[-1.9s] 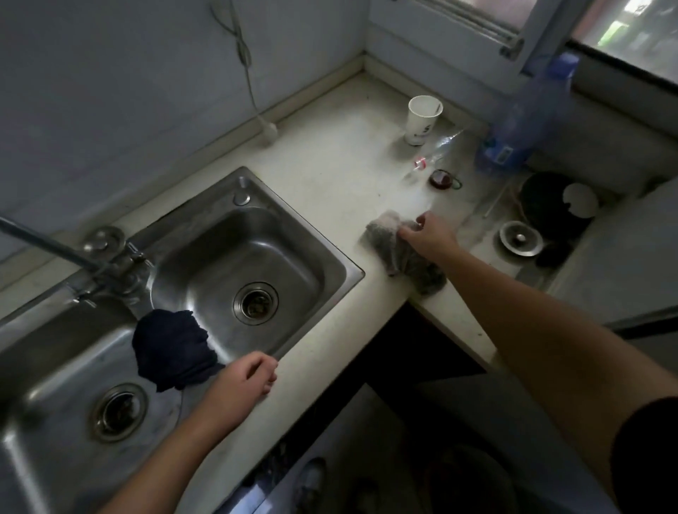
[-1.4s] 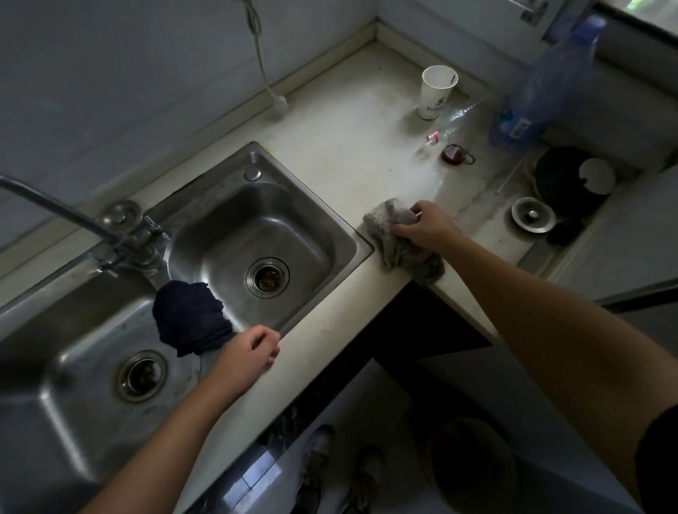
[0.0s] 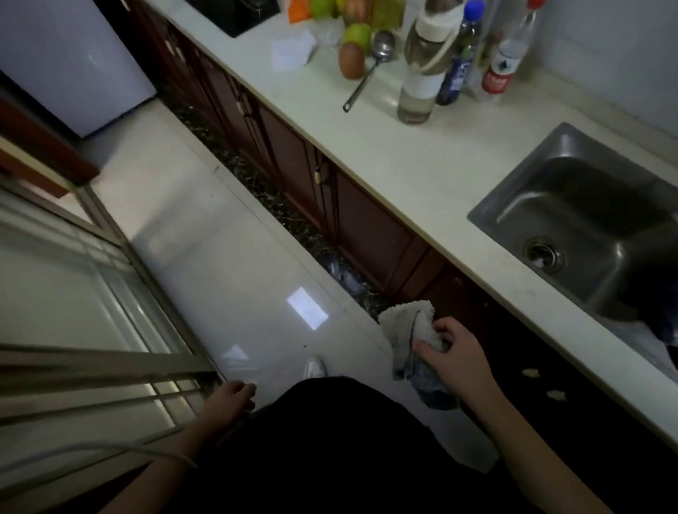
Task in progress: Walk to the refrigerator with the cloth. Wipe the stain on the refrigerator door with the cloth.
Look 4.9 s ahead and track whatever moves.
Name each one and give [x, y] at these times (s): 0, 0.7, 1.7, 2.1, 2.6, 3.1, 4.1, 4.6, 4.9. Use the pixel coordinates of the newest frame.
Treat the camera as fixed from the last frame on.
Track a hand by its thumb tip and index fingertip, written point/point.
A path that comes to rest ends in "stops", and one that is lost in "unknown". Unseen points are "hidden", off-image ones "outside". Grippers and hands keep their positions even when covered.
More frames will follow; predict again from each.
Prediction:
gray cloth: [415, 348] [288, 222] [107, 81] [72, 43] outside outside outside outside outside
left hand: [251, 388]/[253, 402] [179, 276]/[182, 283] [73, 164]/[76, 166] [35, 134]/[37, 132] outside outside outside outside outside
right hand: [414, 343]/[426, 337] [283, 216]/[294, 208] [105, 79]/[112, 74] [71, 41]/[74, 36] outside outside outside outside outside

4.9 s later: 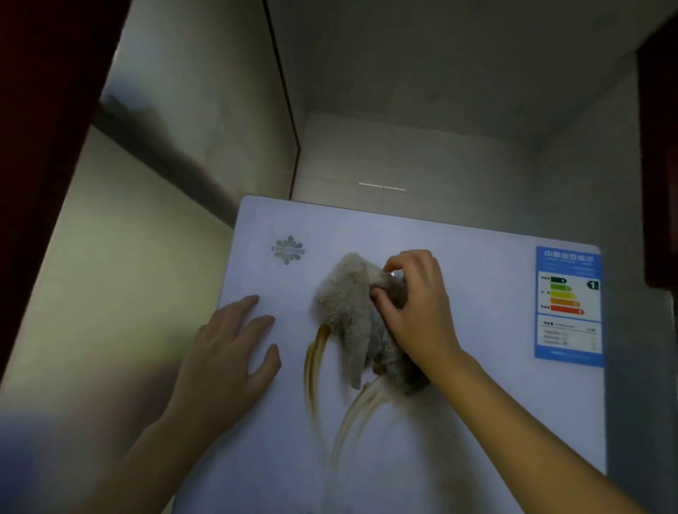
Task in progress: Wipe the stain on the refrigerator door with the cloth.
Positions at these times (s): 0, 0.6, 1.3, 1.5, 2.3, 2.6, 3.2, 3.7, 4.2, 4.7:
gray cloth: [369, 318] [359, 314] [357, 314] [358, 317] [322, 348] [326, 260] [316, 285] [334, 281] [335, 334] [333, 371]
left hand: [272, 349]/[266, 327] [271, 355]/[266, 326] [266, 364]/[265, 327] [262, 365]/[261, 331] [253, 382]/[251, 345] [254, 383]/[250, 345] stops
right hand: [373, 288]/[384, 273] [347, 307]/[369, 276] [341, 309]/[349, 283] [345, 315]/[350, 288] [307, 347]/[299, 321] [311, 258]/[319, 229] [309, 278]/[297, 267] [319, 280]/[324, 259] [321, 329]/[321, 308] [324, 363]/[320, 344]

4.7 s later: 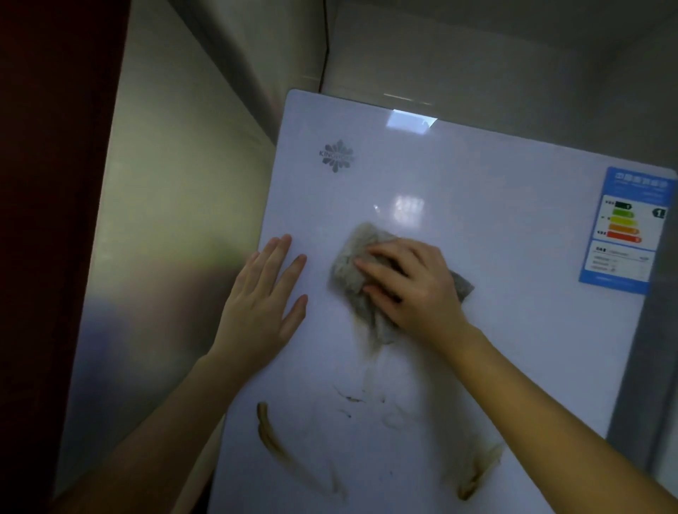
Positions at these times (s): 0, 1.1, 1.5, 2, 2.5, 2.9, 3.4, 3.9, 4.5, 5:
gray cloth: [379, 281] [434, 340] [430, 318] [367, 342] [363, 352] [458, 334] [497, 376] [542, 388] [525, 432] [566, 398]
left hand: [300, 292]/[296, 253] [303, 292]/[296, 252] [304, 294]/[296, 251] [304, 292]/[296, 251] [307, 291]/[297, 253] [342, 313]/[337, 278] [364, 346]/[359, 308] [400, 360]/[394, 323] [411, 365]/[399, 324] [412, 366]/[398, 324]
right hand: [371, 273]/[367, 255] [424, 335]/[423, 312] [420, 310]/[424, 290] [352, 342]/[348, 323] [351, 352]/[347, 330] [448, 325]/[457, 303] [485, 364]/[494, 341] [531, 374]/[545, 350] [511, 425]/[514, 396] [551, 387]/[558, 360]

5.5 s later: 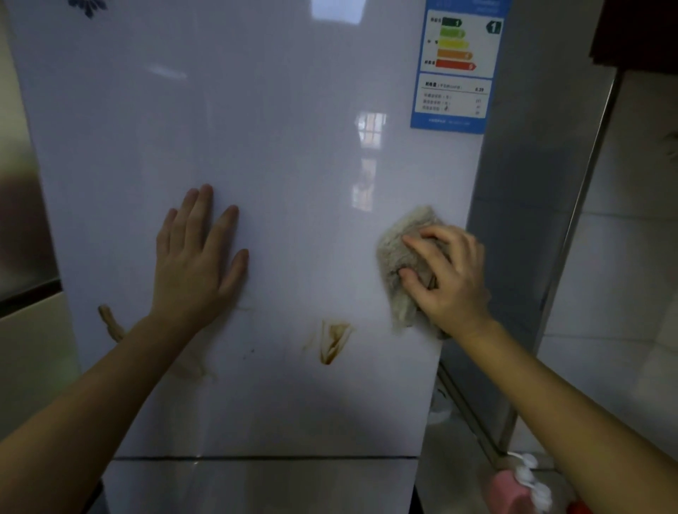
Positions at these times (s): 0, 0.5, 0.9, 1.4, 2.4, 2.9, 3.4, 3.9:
gray cloth: [416, 268] [416, 261] [368, 310] [315, 303] [216, 261] [189, 283] [218, 328] [295, 347]
left hand: [241, 247]/[224, 204] [241, 247]/[224, 205] [235, 247]/[224, 206] [169, 243]/[158, 211] [114, 293]/[101, 260] [104, 296]/[101, 260] [111, 291]/[103, 257] [206, 297]/[202, 259]
right hand: [405, 261]/[412, 235] [404, 249]/[412, 223] [358, 306]/[355, 280] [300, 301]/[295, 278] [199, 254]/[193, 229] [175, 280]/[170, 258] [205, 328]/[197, 310] [284, 347]/[278, 327]

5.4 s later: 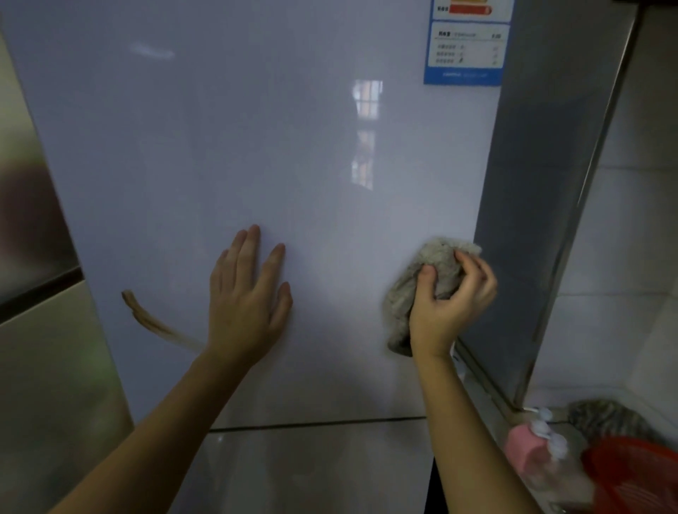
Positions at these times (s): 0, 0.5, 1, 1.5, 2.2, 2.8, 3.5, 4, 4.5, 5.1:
gray cloth: [427, 288] [411, 286] [426, 303] [424, 311] [317, 254] [277, 271] [209, 322] [185, 326] [175, 347] [217, 346]
left hand: [281, 282]/[272, 244] [281, 282]/[272, 243] [281, 286]/[272, 246] [270, 291]/[264, 251] [175, 306]/[166, 273] [158, 332]/[149, 301] [155, 381]/[145, 350] [152, 392]/[145, 361] [153, 398]/[147, 364] [156, 400]/[143, 369]
right hand: [428, 266]/[453, 255] [403, 267]/[422, 250] [421, 287]/[443, 267] [413, 306]/[434, 279] [303, 260]/[305, 231] [267, 283]/[257, 249] [201, 329]/[175, 311] [177, 337]/[145, 315] [168, 355]/[138, 334] [206, 351]/[186, 328]

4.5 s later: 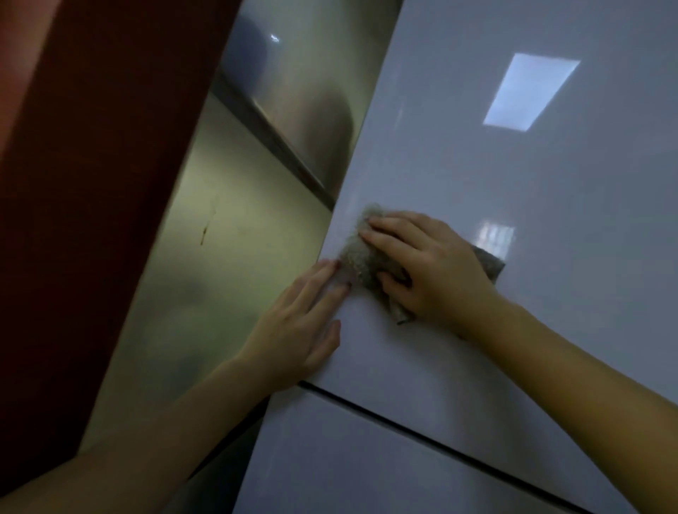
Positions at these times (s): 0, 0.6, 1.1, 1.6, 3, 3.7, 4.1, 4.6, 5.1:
gray cloth: [397, 261] [448, 276] [436, 353] [477, 405] outside outside outside [597, 466] [458, 369]
left hand: [339, 316]/[343, 281] [340, 321]/[338, 283] [346, 356]/[344, 310] [377, 377]/[372, 329] [424, 390]/[406, 339] [512, 430]/[502, 375] [499, 445]/[490, 389] [398, 415]/[391, 367] [322, 408]/[321, 363]
right hand: [384, 268]/[372, 227] [430, 280]/[428, 237] [418, 355]/[415, 313] [467, 402]/[458, 366] outside outside outside [588, 463]/[603, 443] [434, 370]/[446, 340]

